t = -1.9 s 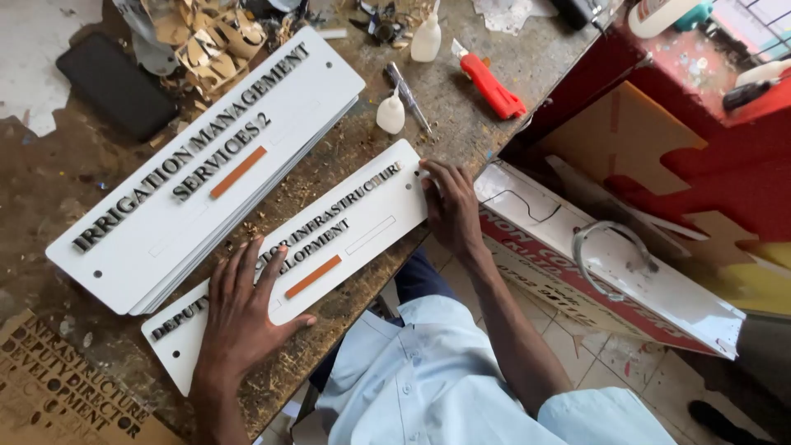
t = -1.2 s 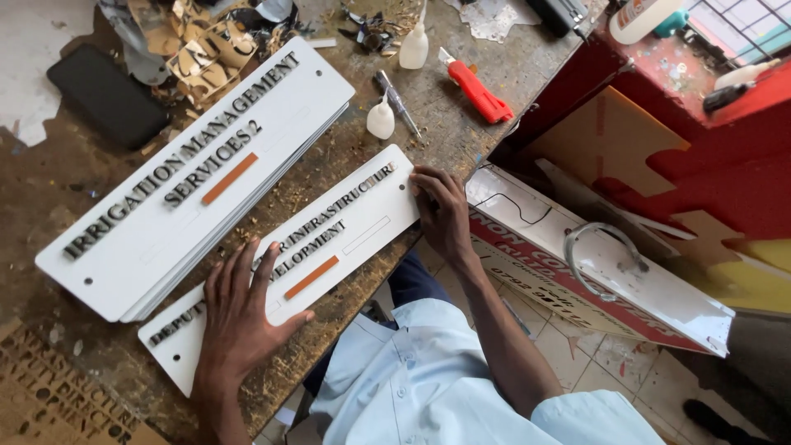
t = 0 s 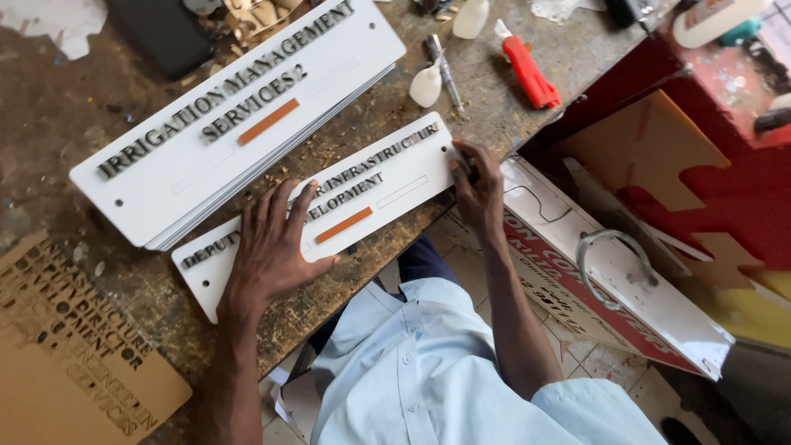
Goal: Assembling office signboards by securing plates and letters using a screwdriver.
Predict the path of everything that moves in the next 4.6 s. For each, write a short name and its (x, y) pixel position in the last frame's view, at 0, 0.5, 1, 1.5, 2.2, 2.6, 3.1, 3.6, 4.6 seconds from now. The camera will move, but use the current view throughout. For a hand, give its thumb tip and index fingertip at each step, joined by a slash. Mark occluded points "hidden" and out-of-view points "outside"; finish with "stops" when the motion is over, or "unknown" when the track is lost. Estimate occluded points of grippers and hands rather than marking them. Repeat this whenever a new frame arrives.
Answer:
white 'Deputy Director Infrastructure Development' signboard: (319, 215) (321, 219) (328, 213) (324, 216) (302, 234) (310, 243) stops
small clear-handled screwdriver: (444, 72) (444, 72) (444, 72) (444, 72) (444, 72) (444, 72) (448, 46) (496, 158) (476, 173)
left hand: (336, 260)/(314, 183) (341, 267)/(317, 182) (340, 269)/(319, 180) (329, 261)/(333, 186) (309, 287)/(324, 202) (335, 302)/(313, 206) (441, 242)/(431, 154) (425, 251)/(424, 165) (425, 239)/(427, 166)
right hand: (454, 161)/(455, 142) (449, 166)/(458, 136) (463, 150)/(470, 117) (467, 158)/(474, 125) (449, 180)/(449, 156) (448, 156)/(443, 155) (454, 64)/(455, 41) (497, 155)/(528, 129) (498, 165)/(508, 165)

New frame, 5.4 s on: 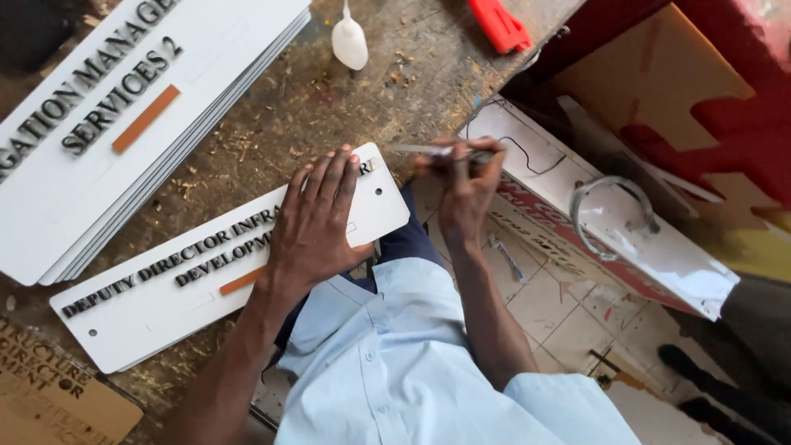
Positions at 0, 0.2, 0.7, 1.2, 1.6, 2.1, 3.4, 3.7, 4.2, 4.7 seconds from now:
white 'Deputy Director Infrastructure Development' signboard: (237, 256) (235, 255) (232, 263) (231, 271) (250, 239) (250, 239) (250, 239) hidden hidden hidden
small clear-handled screwdriver: (433, 151) (424, 162) (433, 174) (430, 157) (475, 87) (562, 54) outside hidden hidden hidden
left hand: (372, 239)/(357, 160) (371, 240)/(357, 160) (382, 246)/(364, 165) (399, 260)/(378, 164) (479, 137)/(477, 104) (532, 88)/(548, 89) outside outside unknown
right hand: (463, 144)/(474, 142) (446, 154)/(461, 151) (455, 182)/(457, 178) (478, 173)/(448, 146) (511, 111)/(479, 83) (581, 84)/(557, 55) outside outside unknown

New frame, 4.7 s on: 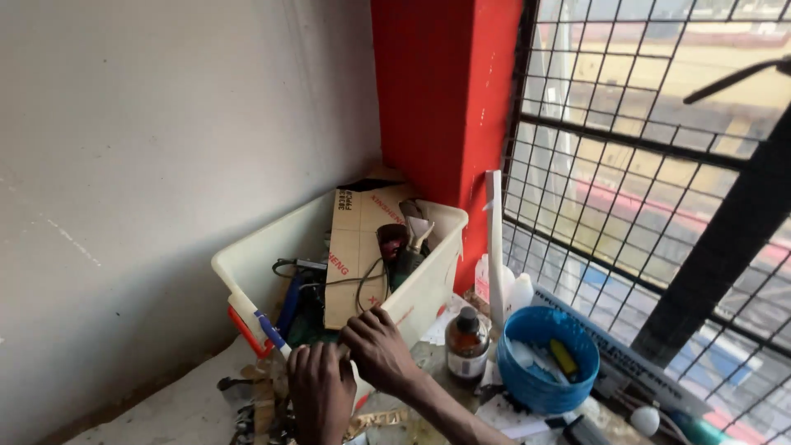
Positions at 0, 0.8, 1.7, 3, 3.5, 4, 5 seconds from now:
cream plastic tool bin: (346, 287) (358, 280) (379, 278) (389, 296) (387, 295) (388, 295) hidden
left hand: (341, 359)/(338, 365) (382, 407)/(381, 407) (409, 443)/(404, 429) (376, 422)/(324, 413) (373, 419)/(332, 407) (375, 429)/(338, 412) unknown
right hand: (353, 344)/(349, 343) (385, 384)/(388, 388) (409, 409)/(401, 415) (425, 421)/(417, 428) (430, 426)/(416, 428) (415, 426)/(394, 432) (327, 377)/(324, 359)

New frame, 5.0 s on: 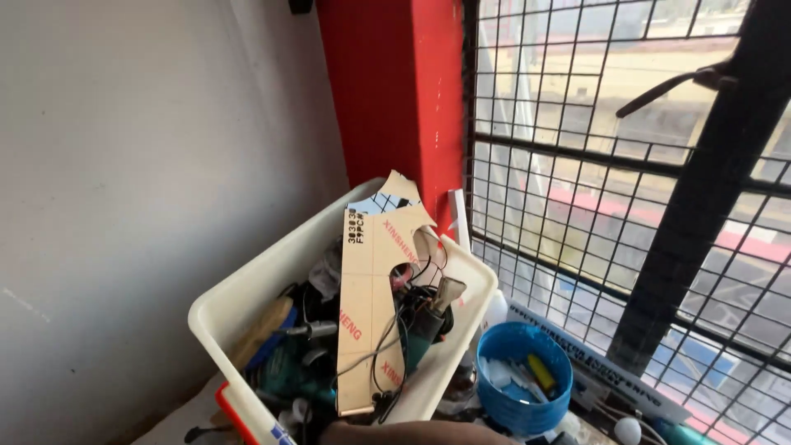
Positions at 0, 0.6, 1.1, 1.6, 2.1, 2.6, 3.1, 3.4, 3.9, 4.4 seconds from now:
cream plastic tool bin: hidden (333, 324) (328, 319) (328, 328) (315, 323) (325, 330) (325, 330) (325, 330) (325, 330) hidden
yellow-handled nut driver: hidden hidden (412, 374) (428, 392) (420, 425) outside outside outside outside outside
right hand: (282, 428)/(279, 407) outside (434, 370)/(436, 359) (461, 371)/(442, 383) (444, 418)/(444, 408) outside outside outside outside outside

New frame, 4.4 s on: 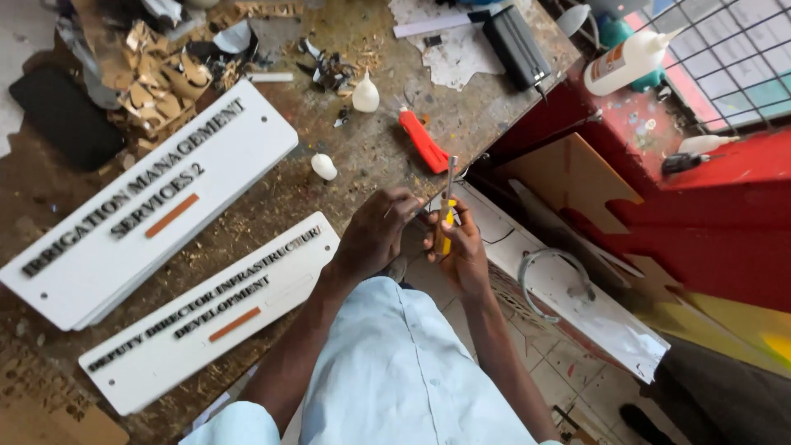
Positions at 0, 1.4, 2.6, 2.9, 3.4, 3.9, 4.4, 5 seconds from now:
small clear-handled screwdriver: (423, 210) (287, 254) (299, 237) (299, 238) (300, 237) (300, 237) (301, 236) (309, 235)
yellow-handled nut driver: (449, 208) (359, 271) (341, 265) (343, 260) (346, 257) (347, 257) (337, 260) (346, 257)
left hand: (411, 213)/(423, 203) (293, 256)/(295, 232) (304, 243)/(302, 233) (301, 241)/(303, 231) (302, 242)/(305, 229) (301, 241)/(305, 229) (300, 243)/(305, 228) (308, 236)/(314, 228)
right hand: (443, 226)/(445, 198) (356, 295)/(370, 266) (340, 283)/(348, 251) (343, 281)/(349, 251) (345, 280)/(353, 249) (347, 279)/(354, 248) (341, 282)/(344, 252) (349, 280)/(354, 250)

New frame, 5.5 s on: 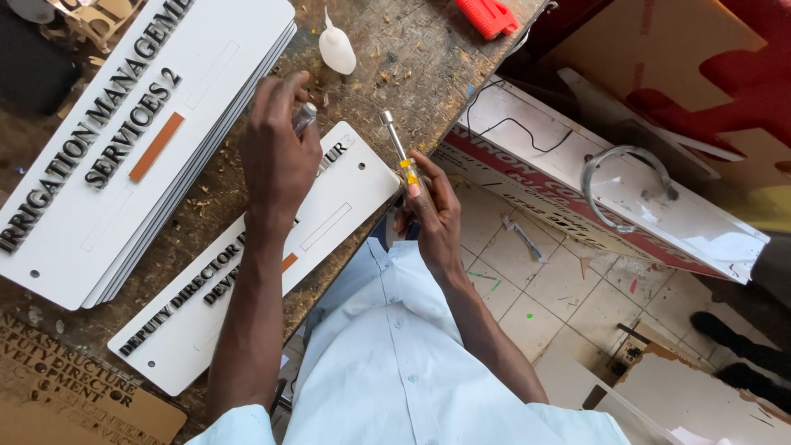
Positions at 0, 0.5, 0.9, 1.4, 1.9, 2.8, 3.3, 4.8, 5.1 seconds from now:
small clear-handled screwdriver: (304, 119) (336, 152) (340, 149) (285, 153) (303, 172) (315, 166) (308, 170) (307, 171) (292, 162)
yellow-handled nut driver: (405, 164) (401, 165) (401, 167) (392, 175) (372, 192) (372, 194) (369, 201) (359, 158) (367, 160)
left hand: (303, 117)/(304, 76) (338, 155)/(348, 149) (340, 160)/(359, 142) (295, 158)/(302, 146) (317, 181)/(313, 164) (324, 169)/(316, 161) (317, 178)/(315, 162) (315, 179)/(313, 162) (310, 168)/(302, 152)
right hand: (411, 187)/(413, 154) (410, 192)/(409, 154) (411, 196)/(411, 157) (400, 202)/(401, 162) (384, 217)/(382, 178) (383, 219)/(383, 183) (377, 224)/(377, 193) (363, 163)/(370, 139) (377, 177)/(388, 163)

